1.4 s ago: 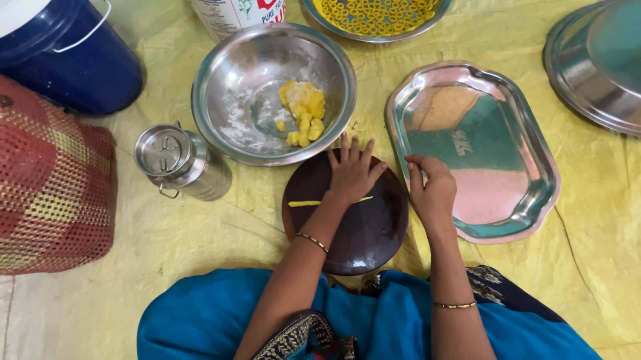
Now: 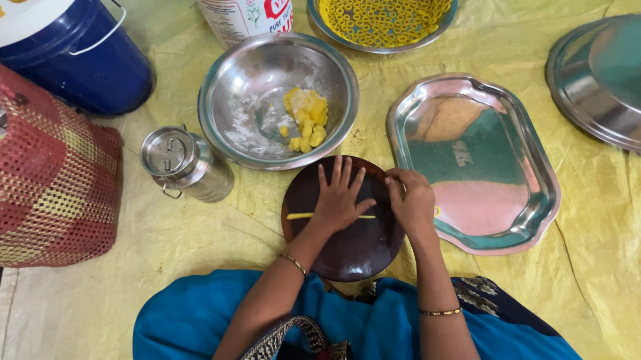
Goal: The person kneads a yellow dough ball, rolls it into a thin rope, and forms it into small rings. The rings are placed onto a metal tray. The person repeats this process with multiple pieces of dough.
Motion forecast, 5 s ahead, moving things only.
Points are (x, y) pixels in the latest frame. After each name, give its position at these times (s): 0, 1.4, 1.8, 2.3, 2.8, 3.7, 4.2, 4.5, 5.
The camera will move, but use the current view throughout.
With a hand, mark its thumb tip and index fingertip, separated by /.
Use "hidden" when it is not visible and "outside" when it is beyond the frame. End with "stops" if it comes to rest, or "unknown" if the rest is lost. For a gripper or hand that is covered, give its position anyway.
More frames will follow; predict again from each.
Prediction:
thin yellow dough rope: (330, 216) (332, 221) (332, 222) (339, 220) (350, 218) (351, 214) (344, 217) stops
left hand: (375, 200)/(362, 167) (370, 212)/(359, 175) (373, 222)/(364, 183) (320, 209)/(316, 202) (352, 214)/(353, 201) (365, 215)/(361, 212) (365, 209)/(367, 209) stops

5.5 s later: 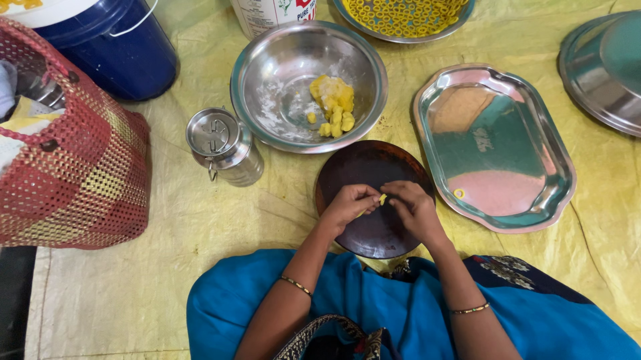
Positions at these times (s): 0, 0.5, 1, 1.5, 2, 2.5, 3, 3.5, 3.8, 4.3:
small yellow dough ring: (383, 199) (381, 203) (387, 200) (385, 199) (383, 196) (382, 198) (375, 184) (370, 180) stops
left hand: (377, 198)/(380, 200) (377, 199)/(378, 202) (377, 197)/(376, 196) (386, 202)/(382, 192) (383, 195)/(383, 194) (382, 197)/(383, 200) (368, 181)/(374, 185) (368, 182)/(372, 182) (368, 182)/(372, 179) (359, 174)/(366, 181)
right hand: (392, 203)/(387, 190) (384, 205)/(383, 197) (390, 201)/(390, 193) (388, 203)/(390, 178) (391, 199)/(393, 176) (393, 196)/(396, 175) (394, 195)/(397, 178) (393, 196)/(395, 179) (392, 196)/(393, 180) (387, 197)/(389, 182)

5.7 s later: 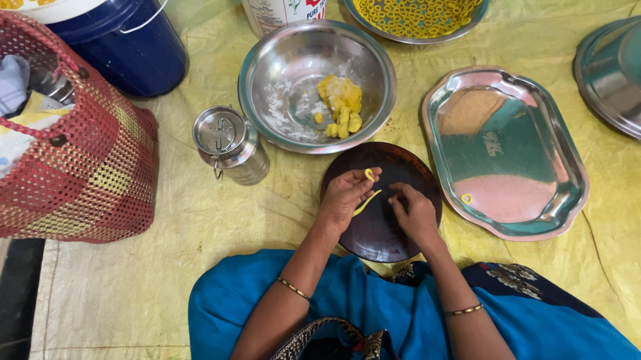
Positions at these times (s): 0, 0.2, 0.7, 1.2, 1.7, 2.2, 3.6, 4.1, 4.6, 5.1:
small yellow dough ring: (370, 175) (371, 174) (367, 181) (369, 174) (373, 178) (369, 187) (391, 190) (463, 186) (480, 204) (477, 206)
left hand: (371, 181)/(374, 173) (372, 181)/(374, 172) (363, 173)/(367, 181) (370, 178)/(375, 172) (369, 179)/(375, 176) (367, 176)/(373, 184) (378, 204)/(391, 191) (379, 199)/(382, 192) (372, 195)/(371, 182) (361, 196)/(363, 171)
right hand: (391, 200)/(394, 186) (391, 200)/(393, 187) (390, 201)/(392, 188) (390, 201)/(392, 189) (390, 202)/(391, 189) (390, 202)/(392, 189) (393, 197)/(397, 190) (470, 182)/(473, 178) (480, 202)/(486, 199) (480, 201)/(482, 199)

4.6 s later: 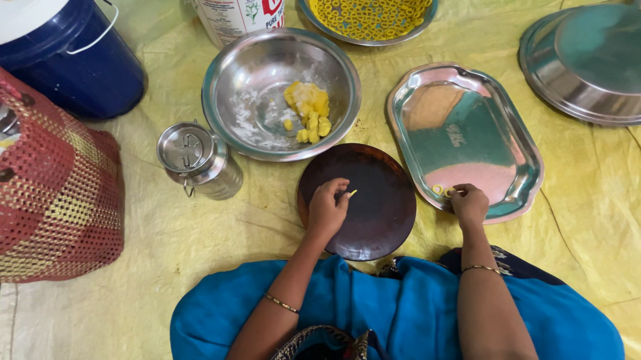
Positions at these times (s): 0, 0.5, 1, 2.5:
left hand: (348, 195)/(346, 182) (339, 197)/(338, 173) (337, 196)/(340, 172) (335, 201)/(337, 197)
right hand: (451, 190)/(456, 187) (451, 190)/(452, 187) (457, 190)/(454, 184) (365, 199)/(360, 184)

